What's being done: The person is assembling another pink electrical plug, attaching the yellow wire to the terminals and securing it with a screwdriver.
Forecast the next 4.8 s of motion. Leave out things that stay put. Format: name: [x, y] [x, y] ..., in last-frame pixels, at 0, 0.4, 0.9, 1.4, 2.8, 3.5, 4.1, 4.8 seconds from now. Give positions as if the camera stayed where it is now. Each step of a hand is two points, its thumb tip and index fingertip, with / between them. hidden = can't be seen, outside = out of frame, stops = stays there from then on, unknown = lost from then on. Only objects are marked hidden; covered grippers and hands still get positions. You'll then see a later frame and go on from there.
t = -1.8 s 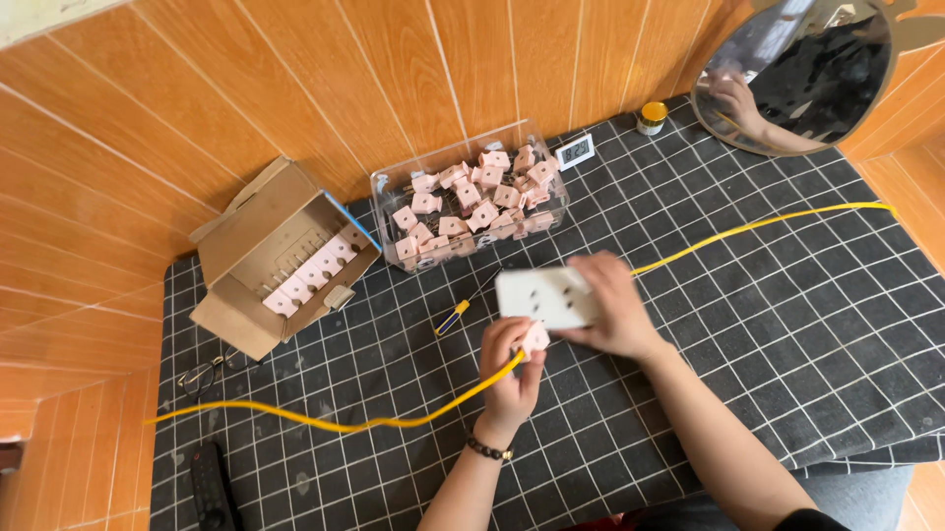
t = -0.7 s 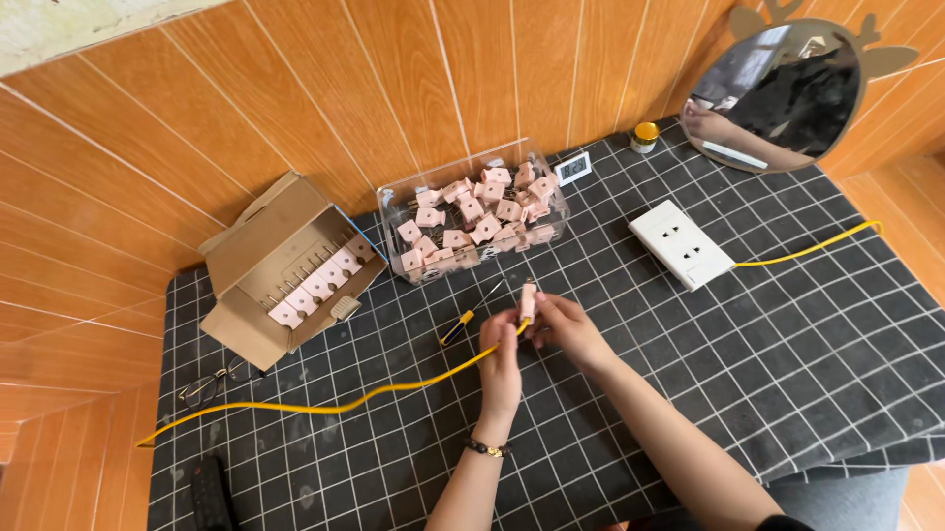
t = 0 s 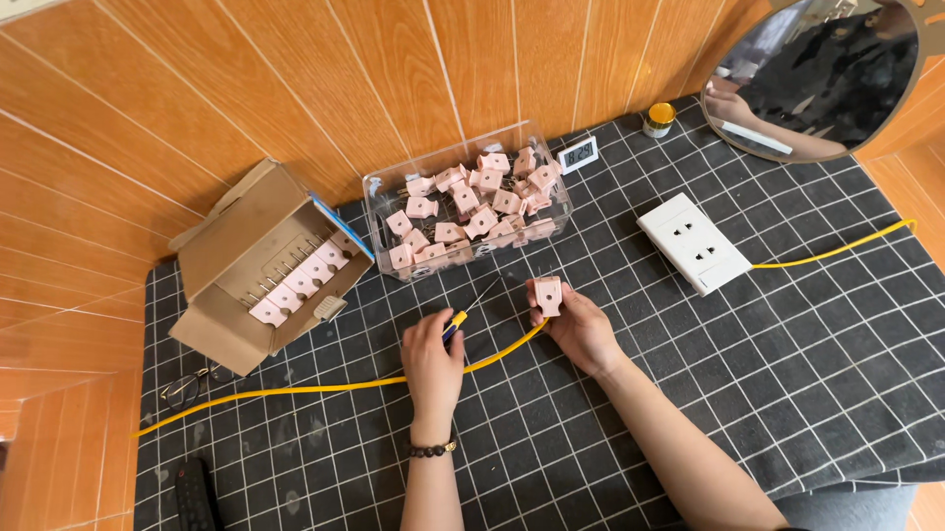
yellow and blue screwdriver: [455, 323] [492, 334] [490, 336] stops
left hand: [457, 334]/[450, 312] [497, 341]/[493, 321] [503, 340]/[506, 326] [497, 339]/[509, 323] [489, 334]/[483, 310] [480, 325]/[491, 327] [491, 331]/[492, 326] [487, 327]/[490, 316]
right hand: [565, 283]/[536, 287] [577, 274]/[539, 277] [575, 275]/[538, 278] [568, 280]/[552, 273] [557, 288]/[546, 276] stops

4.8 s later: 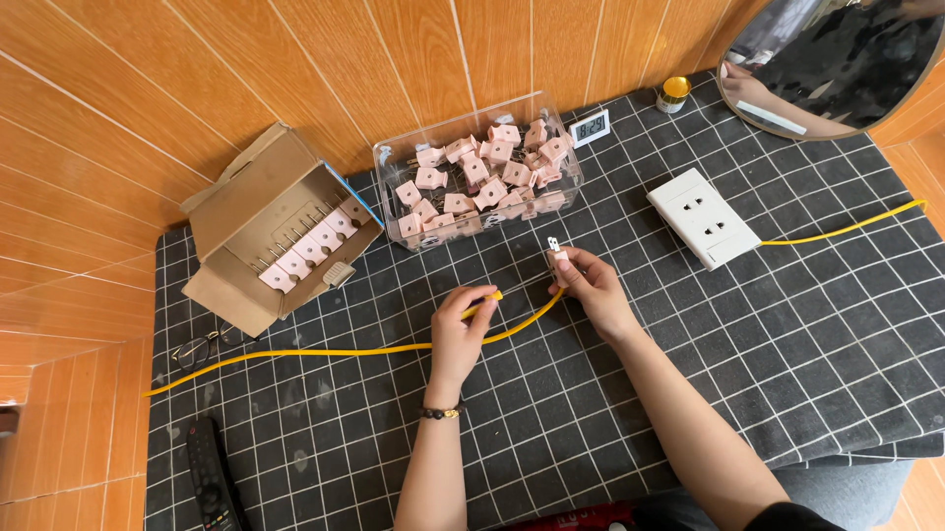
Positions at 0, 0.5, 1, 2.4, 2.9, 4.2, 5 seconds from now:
pink plug body: [560, 261] [559, 262] [560, 262] [567, 267] [595, 263] [630, 252] [630, 252]
pink plug cover half: hidden hidden hidden [558, 268] [575, 261] [601, 247] [601, 247]
yellow and blue screwdriver: [489, 301] [488, 300] [488, 301] [491, 309] [521, 338] [486, 335] [491, 334]
left hand: [492, 297]/[495, 286] [490, 297]/[495, 289] [488, 296]/[496, 288] [508, 314]/[507, 297] [529, 331]/[528, 321] [503, 310]/[499, 303] [505, 311]/[501, 305]
right hand: [558, 258]/[549, 249] [557, 258]/[548, 248] [555, 260]/[548, 252] [556, 273]/[561, 247] [570, 258]/[580, 237] [524, 316]/[521, 311] [512, 314]/[531, 256]

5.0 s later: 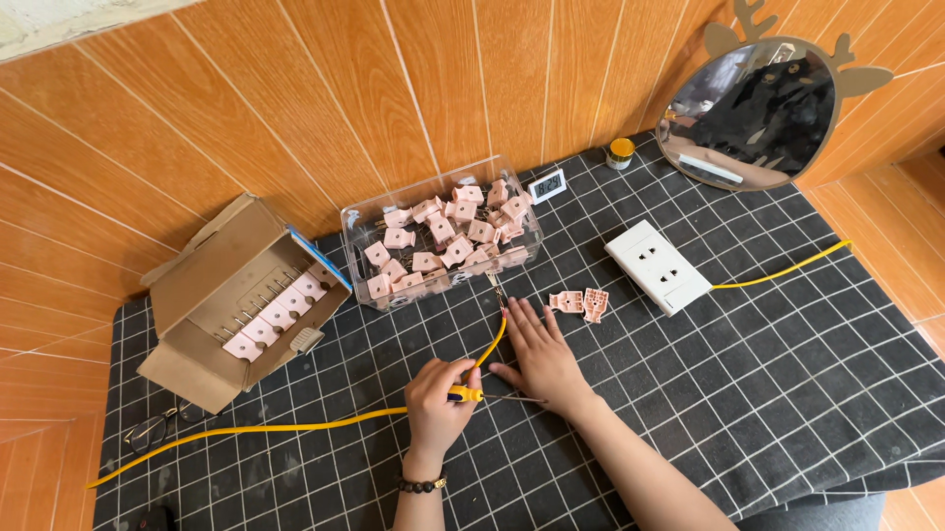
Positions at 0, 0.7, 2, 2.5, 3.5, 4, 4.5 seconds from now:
yellow and blue screwdriver: [465, 394] [483, 399] [466, 365] [467, 361] [486, 378] [487, 381] [491, 385]
metal plug prong: hidden hidden [526, 320] [529, 317] [531, 315] [524, 304] [482, 336]
left hand: [478, 369]/[474, 363] [496, 385]/[491, 379] [474, 365]/[478, 356] [469, 363]/[478, 354] [503, 384]/[489, 371] [499, 383]/[492, 374] [502, 388]/[499, 377]
right hand: [487, 369]/[502, 309] [531, 318]/[526, 313] [541, 316]/[534, 319] [532, 318]/[531, 321] [534, 316]/[530, 318] [544, 305]/[538, 303] [546, 309]/[520, 301]

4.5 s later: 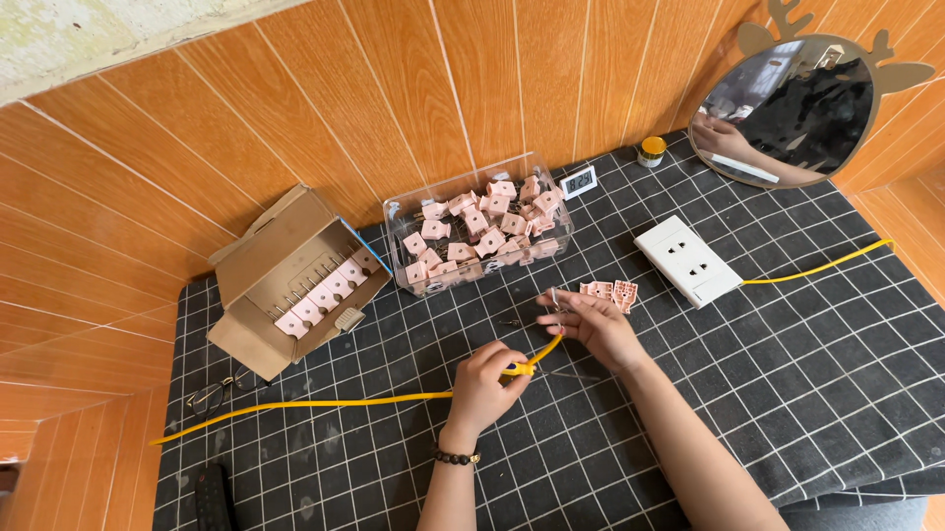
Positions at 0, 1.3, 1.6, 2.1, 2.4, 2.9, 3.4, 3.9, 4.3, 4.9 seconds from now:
yellow wire: [363, 401] [376, 398] [377, 399] [378, 399] [378, 400] [378, 399] [378, 393] [377, 389] [350, 383] [323, 388]
yellow and blue screwdriver: [518, 369] [496, 350] [498, 352] [500, 349] [499, 348] [496, 349] [517, 364] [511, 363] [476, 348] [510, 376]
metal plug prong: [558, 304] [570, 308] [569, 308] [570, 308] [571, 310] [567, 309] [573, 310] [579, 316] [583, 298] [531, 340]
left hand: [528, 372]/[526, 361] [509, 350]/[500, 339] [511, 351]/[505, 345] [508, 345]/[510, 342] [506, 347]/[506, 332] [509, 344]/[506, 334] [531, 370]/[524, 358] [519, 365]/[517, 354] [487, 347]/[483, 340] [520, 352]/[532, 334]
right hand: [573, 297]/[547, 290] [572, 308]/[566, 304] [571, 310]/[564, 307] [566, 312]/[565, 309] [566, 309]/[566, 307] [564, 312]/[563, 308] [576, 299]/[570, 301] [578, 297]/[573, 306] [591, 282]/[580, 284] [529, 353]/[521, 334]

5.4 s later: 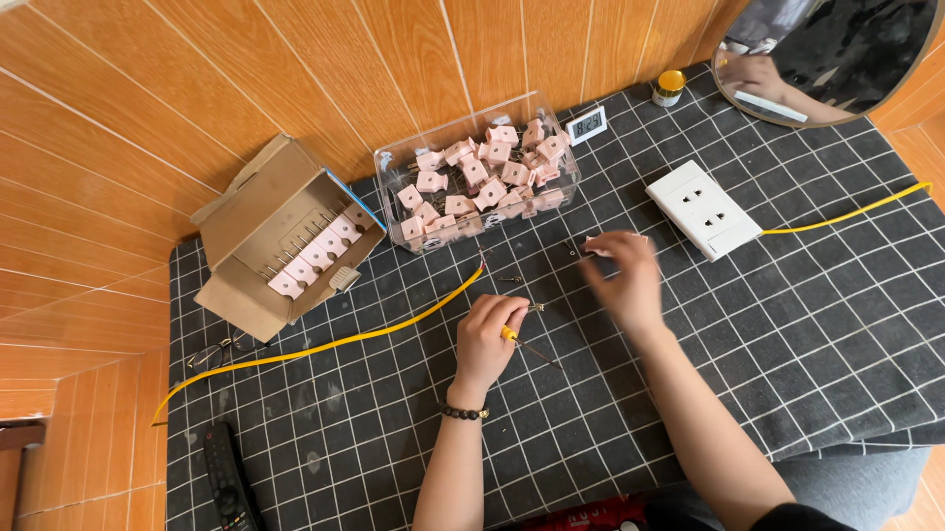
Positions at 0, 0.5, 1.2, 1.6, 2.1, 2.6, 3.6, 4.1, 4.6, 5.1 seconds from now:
pink plug body: [642, 238] [651, 233] [556, 275] [548, 301] [547, 308] [544, 309] [584, 259] [579, 258] [574, 260] [571, 259]
yellow and blue screwdriver: [508, 335] [506, 334] [493, 334] [502, 337] [507, 335] [504, 331] [512, 311] [509, 313] [514, 305] [502, 307]
metal plug prong: [534, 307] [533, 304] [524, 298] [529, 305] [533, 306] [529, 306] [571, 249] [566, 248] [561, 252] [557, 250]
left hand: [526, 310]/[529, 300] [525, 307]/[526, 299] [514, 304]/[516, 298] [524, 309]/[528, 302] [525, 310]/[531, 303] [525, 309]/[527, 301] [524, 317]/[520, 292] [524, 313]/[517, 298] [518, 307]/[517, 296] [502, 309]/[501, 291]
right hand: [580, 264]/[583, 247] [647, 229]/[653, 208] [551, 284]/[545, 278] [535, 313]/[531, 305] [530, 319]/[526, 315] [528, 315]/[528, 319] [569, 261]/[565, 249] [569, 265]/[567, 250] [566, 270]/[568, 250] [562, 268]/[562, 251]

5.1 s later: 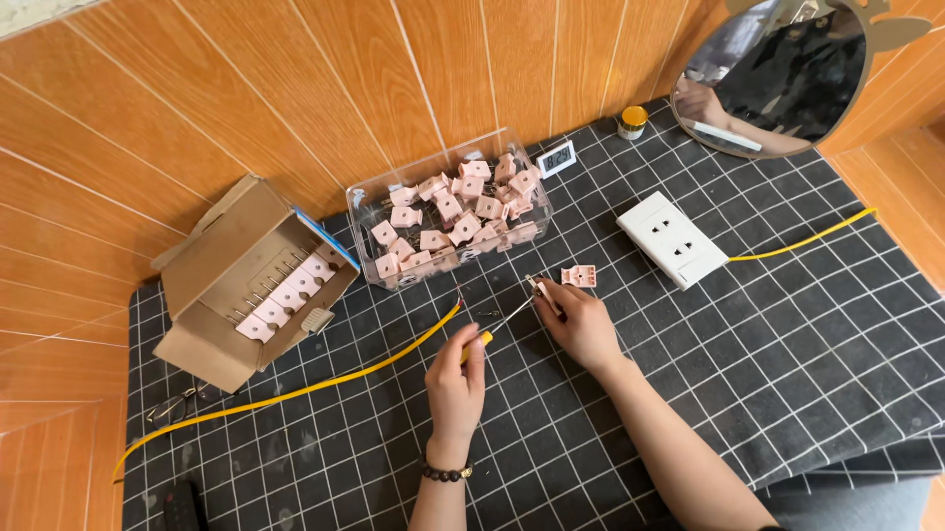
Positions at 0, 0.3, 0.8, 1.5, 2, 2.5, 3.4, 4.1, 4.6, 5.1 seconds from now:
pink plug body: [545, 294] [547, 293] [545, 296] [553, 294] [549, 296] [548, 295] [553, 289] [524, 318] [518, 330] [512, 343]
yellow and blue screwdriver: [478, 344] [482, 344] [481, 341] [483, 342] [482, 340] [481, 342] [484, 349] [489, 360] [466, 357] [476, 356]
metal plug prong: [487, 313] [487, 313] [487, 313] [487, 313] [487, 313] [487, 313] hidden [507, 336] [495, 341] [492, 340]
metal plug prong: [532, 283] [534, 282] [533, 286] [540, 282] [537, 285] [535, 286] [547, 279] [521, 307] hidden hidden
left hand: [479, 346]/[477, 327] [483, 348]/[478, 327] [481, 344]/[477, 326] [493, 345]/[500, 333] [482, 340]/[488, 324] [490, 344]/[489, 320] [486, 347]/[491, 334] [504, 345]/[506, 338] [481, 342]/[486, 339] [487, 346]/[494, 345]
right hand: [538, 301]/[537, 284] [540, 301]/[540, 280] [539, 305]/[539, 286] [543, 303]/[547, 285] [542, 305]/[542, 285] [540, 301]/[541, 286] [547, 289]/[541, 285] [507, 343]/[505, 321] [510, 361]/[500, 337] [507, 364]/[503, 360]

